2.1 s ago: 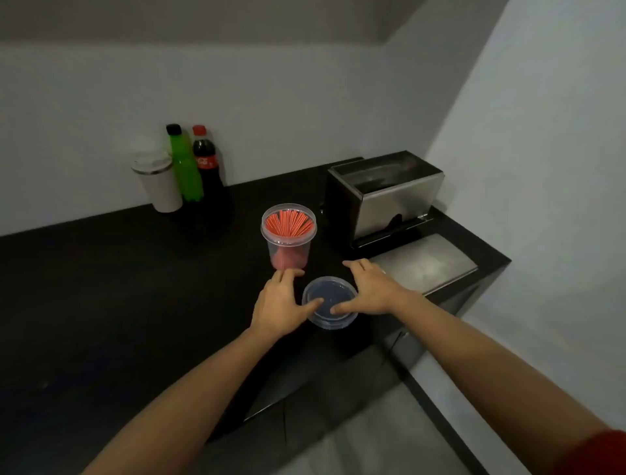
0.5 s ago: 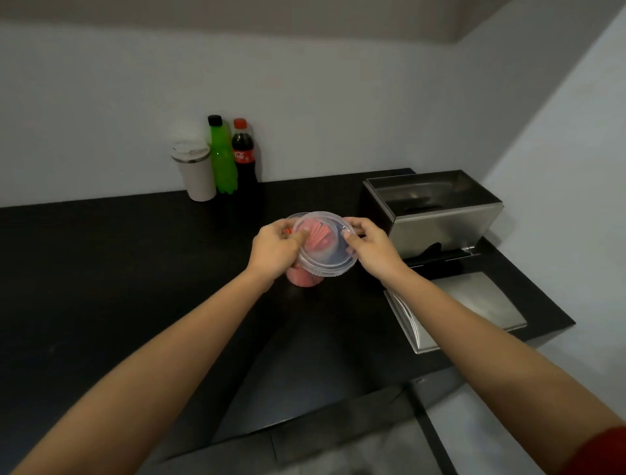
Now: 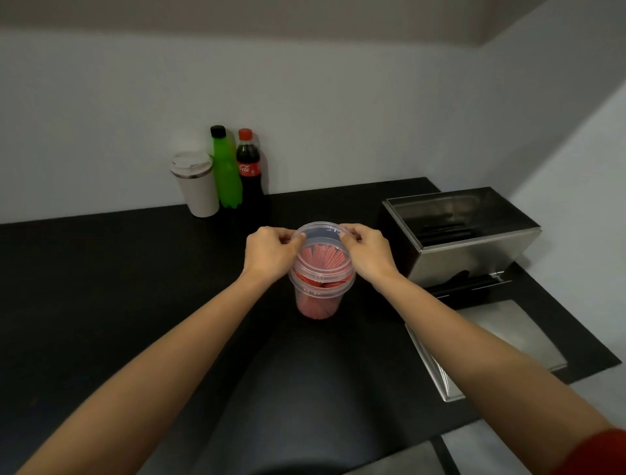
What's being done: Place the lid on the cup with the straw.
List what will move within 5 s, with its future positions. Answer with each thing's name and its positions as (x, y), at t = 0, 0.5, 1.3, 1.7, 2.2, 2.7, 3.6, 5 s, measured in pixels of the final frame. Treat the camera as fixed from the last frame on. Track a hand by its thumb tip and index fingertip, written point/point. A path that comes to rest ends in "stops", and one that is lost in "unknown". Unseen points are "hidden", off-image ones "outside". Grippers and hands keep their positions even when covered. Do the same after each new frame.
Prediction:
clear round plastic lid: (322, 251) (322, 262) (322, 264) (323, 263) (321, 263) (320, 264) (317, 262) (327, 264)
left hand: (301, 231)/(295, 227) (301, 242)/(298, 238) (304, 241)/(301, 232) (326, 257)/(297, 229) (331, 263)/(298, 233) (314, 233)/(308, 255) (310, 249)/(293, 243) (349, 239)/(331, 209)
right hand: (342, 232)/(339, 221) (342, 238)/(338, 229) (328, 233)/(338, 259) (331, 233)/(337, 258) (335, 230)/(341, 252) (328, 231)/(337, 258) (324, 234)/(345, 239) (360, 237)/(367, 224)

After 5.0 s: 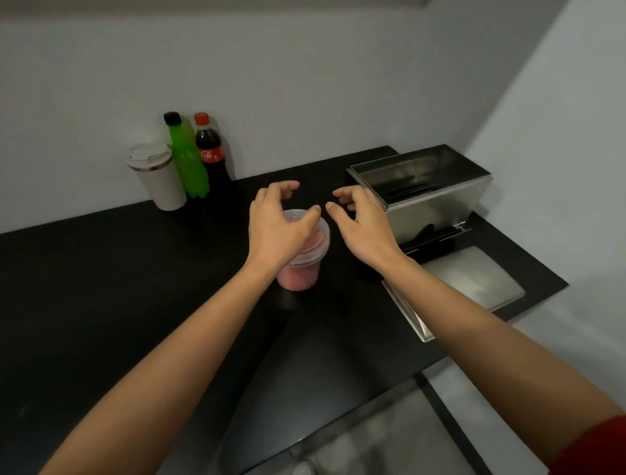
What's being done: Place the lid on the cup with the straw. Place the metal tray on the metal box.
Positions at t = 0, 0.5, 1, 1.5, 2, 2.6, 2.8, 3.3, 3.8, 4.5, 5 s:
curved metal tray lid: (460, 287) (460, 287) (460, 287) (453, 291) (457, 291) (458, 290) (456, 288) (460, 289) (470, 289) (497, 239) (453, 170)
left hand: (317, 205)/(296, 179) (426, 246)/(400, 212) (446, 279)/(417, 250) (434, 301)/(397, 269) (439, 302)/(396, 270) (437, 298)/(391, 270) (432, 295)/(387, 269) (432, 291)/(389, 270) (430, 282)/(395, 272) (463, 239)/(415, 212) (412, 158)/(376, 156)
right hand: (327, 202)/(333, 190) (441, 233)/(442, 221) (481, 257)/(481, 247) (484, 258)/(493, 255) (495, 252)/(494, 260) (494, 245)/(492, 256) (494, 254)/(492, 262) (513, 265)/(496, 271) (524, 266)/(509, 268) (544, 213)/(536, 217) (500, 142)/(500, 152)

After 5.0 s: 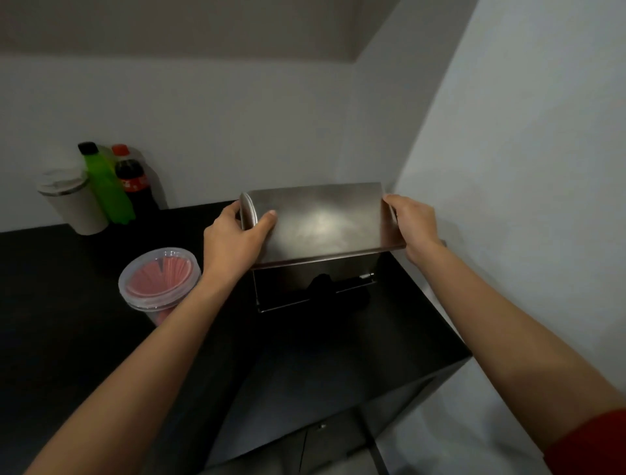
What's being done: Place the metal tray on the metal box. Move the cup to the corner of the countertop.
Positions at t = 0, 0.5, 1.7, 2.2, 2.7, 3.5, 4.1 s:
curved metal tray lid: (321, 222) (315, 216) (310, 223) stops
left hand: (268, 208)/(246, 201) (263, 206)/(254, 209) (262, 210)/(254, 221) (261, 217)/(252, 230) (261, 214)/(244, 215) (256, 250)/(224, 225) (167, 267)/(146, 230)
right hand: (382, 197)/(379, 206) (364, 188)/(365, 195) (358, 194)/(360, 198) (360, 194)/(358, 197) (362, 199)/(361, 198) (315, 235)/(321, 222) (188, 241)/(196, 218)

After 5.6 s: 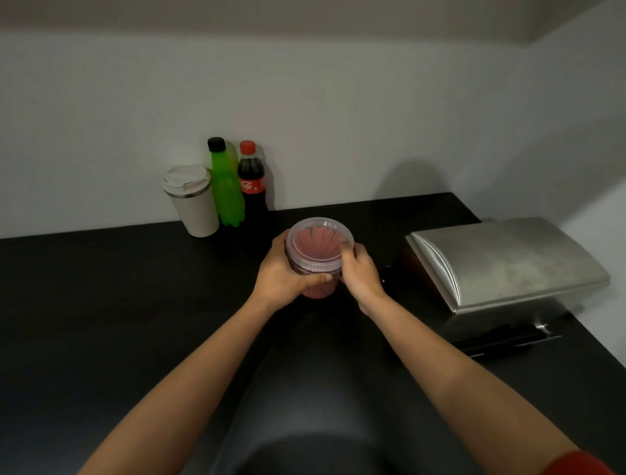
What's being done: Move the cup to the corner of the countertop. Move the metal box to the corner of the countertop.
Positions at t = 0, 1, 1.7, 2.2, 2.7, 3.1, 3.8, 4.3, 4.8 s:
clear round plastic lid: (320, 242) (308, 191) (311, 179) stops
clear plastic cup of red straws: (319, 265) (307, 212) (311, 200) stops
left hand: (331, 276)/(298, 228) (312, 229)/(288, 208) (314, 218)/(292, 196) (313, 219)/(293, 198) (314, 220)/(295, 199) (313, 222)/(295, 201) (310, 230)/(290, 206) (317, 232)/(300, 207) (411, 298)/(380, 240)
right hand: (340, 237)/(342, 238) (305, 198)/(323, 191) (309, 186)/(325, 178) (303, 208)/(323, 194) (304, 211)/(323, 195) (306, 215)/(323, 198) (306, 216)/(334, 205) (314, 213)/(341, 202) (386, 222)/(412, 195)

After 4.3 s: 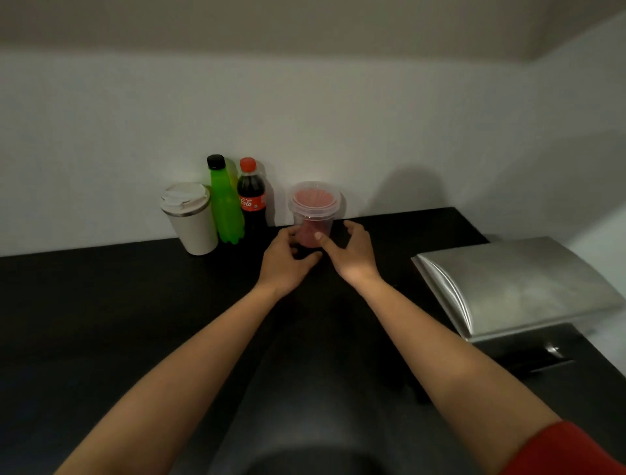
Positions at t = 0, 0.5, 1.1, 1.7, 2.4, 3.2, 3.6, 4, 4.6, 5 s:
curved metal tray lid: (516, 284) (516, 284) (516, 284) (497, 275) (490, 265) (444, 221) (425, 203) (411, 190) (406, 184) (408, 184)
stainless steel dispenser box: (502, 341) (502, 341) (502, 341) (506, 326) (496, 313) (448, 259) (428, 238) (414, 223) (408, 216) (409, 215)
left hand: (320, 252)/(302, 226) (422, 327)/(387, 263) (507, 374)/(435, 304) (480, 393)/(420, 320) (473, 374)/(413, 307) (427, 309)/(376, 257) (408, 284)/(361, 238) (397, 266)/(354, 224) (388, 259)/(348, 217) (387, 260)/(347, 216)
right hand: (316, 232)/(344, 220) (394, 246)/(420, 217) (585, 328)/outside (538, 374)/(576, 312) (521, 356)/(565, 300) (467, 297)/(504, 253) (445, 273)/(479, 230) (431, 256)/(463, 216) (425, 250)/(457, 214) (427, 250)/(457, 214)

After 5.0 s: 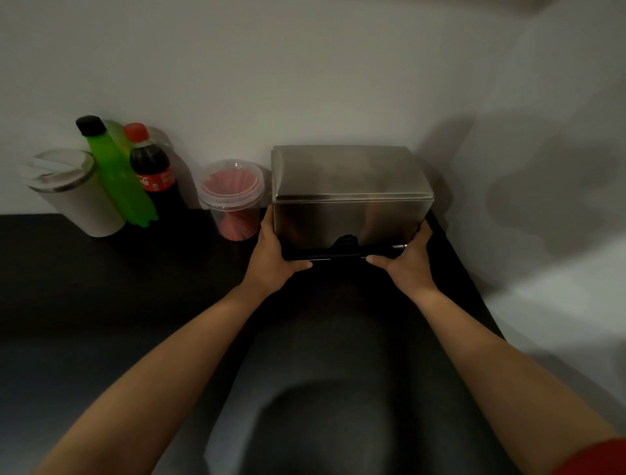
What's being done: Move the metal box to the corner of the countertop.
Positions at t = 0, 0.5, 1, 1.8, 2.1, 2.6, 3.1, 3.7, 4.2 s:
left hand: (312, 266)/(271, 206) (314, 265)/(273, 206) (313, 265)/(273, 207) (306, 268)/(274, 224) (280, 260)/(251, 233) (219, 238)/(194, 217) (206, 195)/(193, 194) (212, 186)/(224, 193) (205, 185)/(219, 187)
right hand: (368, 257)/(413, 216) (368, 258)/(415, 219) (369, 256)/(418, 217) (377, 264)/(410, 237) (339, 287)/(349, 255) (256, 279)/(265, 250) (205, 244)/(250, 211) (210, 219)/(256, 189) (201, 220)/(256, 187)

